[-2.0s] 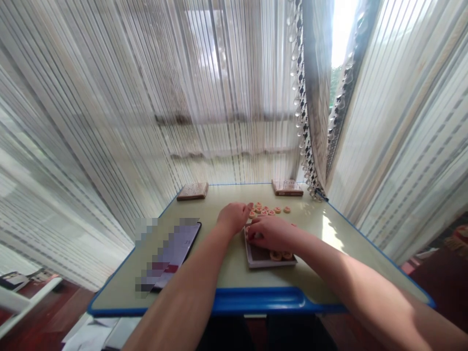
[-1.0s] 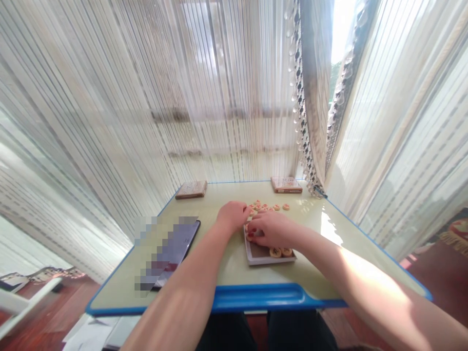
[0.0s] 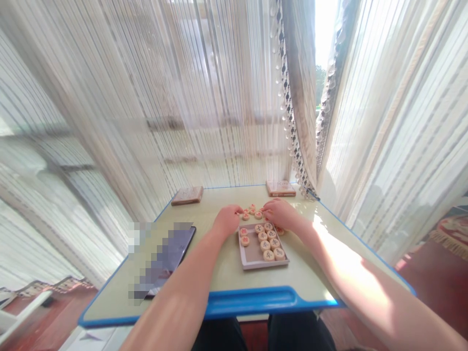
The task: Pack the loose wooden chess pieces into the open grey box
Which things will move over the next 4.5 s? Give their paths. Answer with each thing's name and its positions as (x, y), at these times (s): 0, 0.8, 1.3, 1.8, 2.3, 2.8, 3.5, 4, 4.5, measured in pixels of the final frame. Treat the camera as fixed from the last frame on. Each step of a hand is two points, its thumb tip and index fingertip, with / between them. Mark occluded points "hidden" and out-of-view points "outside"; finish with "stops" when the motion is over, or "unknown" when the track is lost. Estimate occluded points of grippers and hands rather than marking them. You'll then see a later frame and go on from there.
round wooden chess piece: (265, 214) (266, 212) (254, 204) (249, 206) (247, 208) (246, 208) (250, 209) (250, 214) (246, 228)
left hand: (233, 216)/(243, 213) (234, 217)/(243, 216) (250, 209)/(251, 209) (247, 206)/(247, 210) (246, 208)/(246, 212) (244, 208)/(245, 212) (246, 210)/(247, 214) (241, 202)/(242, 213) (239, 201)/(240, 214)
right hand: (264, 210)/(263, 213) (266, 210)/(264, 208) (257, 203)/(256, 201) (254, 211)/(251, 202) (261, 226)/(256, 221) (262, 224)/(257, 219) (251, 212)/(249, 211) (251, 220)/(250, 218) (245, 230)/(244, 230)

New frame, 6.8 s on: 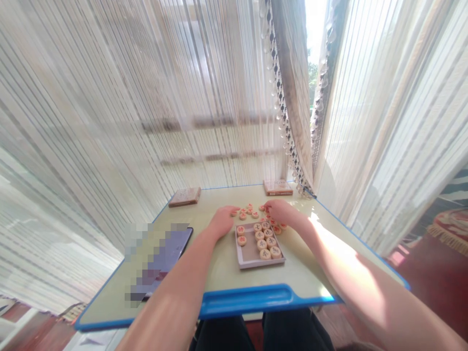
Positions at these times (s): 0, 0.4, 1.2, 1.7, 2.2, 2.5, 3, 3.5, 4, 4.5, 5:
left hand: (227, 220)/(239, 210) (226, 218)/(237, 210) (227, 218)/(237, 210) (228, 219)/(241, 215) (228, 218)/(240, 213) (229, 216)/(239, 211) (228, 214)/(231, 200) (227, 216)/(230, 199) (227, 217)/(233, 203) (230, 214)/(233, 203) (235, 209)/(238, 205)
right hand: (269, 212)/(263, 211) (280, 220)/(273, 214) (270, 218)/(264, 211) (268, 212)/(257, 211) (269, 213)/(255, 213) (263, 210)/(257, 210) (261, 212)/(260, 211) stops

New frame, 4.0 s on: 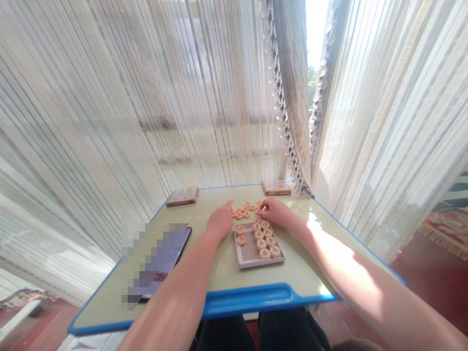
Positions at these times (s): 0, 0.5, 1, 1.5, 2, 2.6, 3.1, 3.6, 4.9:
round wooden chess piece: (260, 212) (259, 211) (260, 211) (251, 207) (249, 208) (242, 237) stops
left hand: (227, 216)/(232, 202) (229, 213)/(232, 202) (234, 208)/(237, 204) (249, 205)/(249, 208) (248, 205)/(249, 209) (236, 201)/(238, 210) (237, 202)/(239, 211) (238, 203)/(239, 213) (249, 212)/(244, 224)
right hand: (258, 212)/(261, 211) (259, 213)/(261, 213) (260, 214)/(261, 213) (250, 209)/(253, 205) (250, 212)/(249, 208) (241, 241)/(242, 236) (242, 244)/(243, 240) (242, 242)/(243, 239) (254, 205)/(257, 218)

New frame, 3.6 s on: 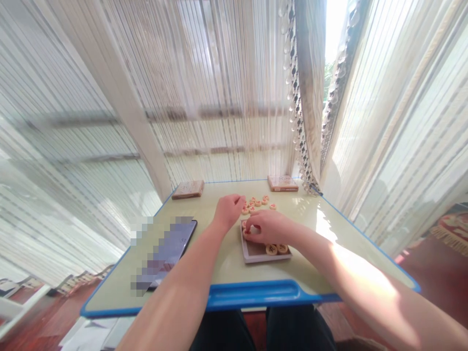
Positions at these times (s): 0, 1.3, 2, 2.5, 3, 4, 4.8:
left hand: (244, 197)/(244, 207) (254, 207)/(249, 218) (244, 200)/(243, 201) (237, 209)/(238, 203) (235, 209)/(239, 206) (238, 208)/(241, 205) (239, 209)/(239, 207)
right hand: (247, 236)/(248, 233) (260, 200)/(262, 213) (273, 201)/(267, 198) (274, 207)/(269, 194) (276, 204)/(267, 198) (282, 203)/(273, 202) (273, 203)/(270, 202)

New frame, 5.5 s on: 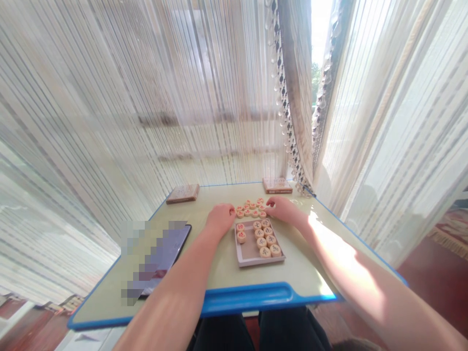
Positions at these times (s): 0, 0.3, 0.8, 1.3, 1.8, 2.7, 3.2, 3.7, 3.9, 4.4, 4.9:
round wooden chess piece: (263, 214) (262, 213) (251, 218) (243, 246) (245, 248) (240, 251) (239, 251) (237, 251) stops
left hand: (234, 213)/(234, 214) (234, 213)/(235, 215) (235, 213)/(235, 214) (234, 213)/(234, 209) (233, 213)/(234, 214) (236, 225)/(235, 231) (243, 224)/(237, 230) (241, 220)/(233, 230) (242, 219)/(233, 229) (241, 225)/(236, 229) (240, 225)/(237, 229)
right hand: (265, 210)/(266, 206) (263, 211)/(263, 209) (253, 224)/(251, 218) (250, 246)/(254, 249) (253, 246)/(258, 247) (249, 250)/(245, 253) (250, 249)/(243, 249) (248, 250)/(243, 249) (247, 250)/(242, 249) (251, 229)/(245, 230) (250, 228)/(246, 228)

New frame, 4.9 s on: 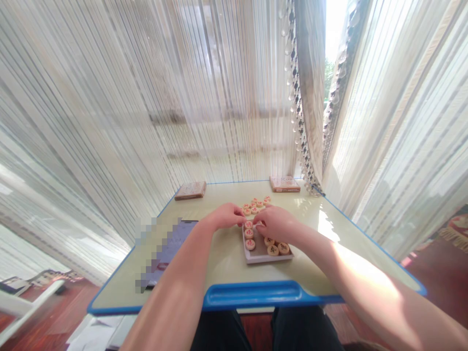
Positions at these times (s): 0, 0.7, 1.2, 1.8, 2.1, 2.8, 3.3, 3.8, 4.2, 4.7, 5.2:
open grey box: (266, 242) (266, 242) (266, 241) (261, 234) stops
left hand: (247, 222)/(245, 226) (244, 221)/(244, 226) (241, 221)/(240, 227) (238, 217)/(237, 224) (236, 210)/(236, 217) (240, 210)/(240, 211) (238, 210)/(241, 209) (233, 211)/(243, 206) (232, 213)/(246, 209) (231, 212)/(244, 202) (229, 211)/(242, 203)
right hand: (258, 225)/(253, 225) (257, 229)/(255, 233) (262, 210)/(259, 213) (269, 202)/(264, 204) (270, 204)/(257, 198) (272, 203)/(264, 201) (277, 203)/(267, 198) (275, 205)/(265, 206) (272, 205)/(264, 204) (274, 207)/(260, 210) (269, 206)/(270, 209)

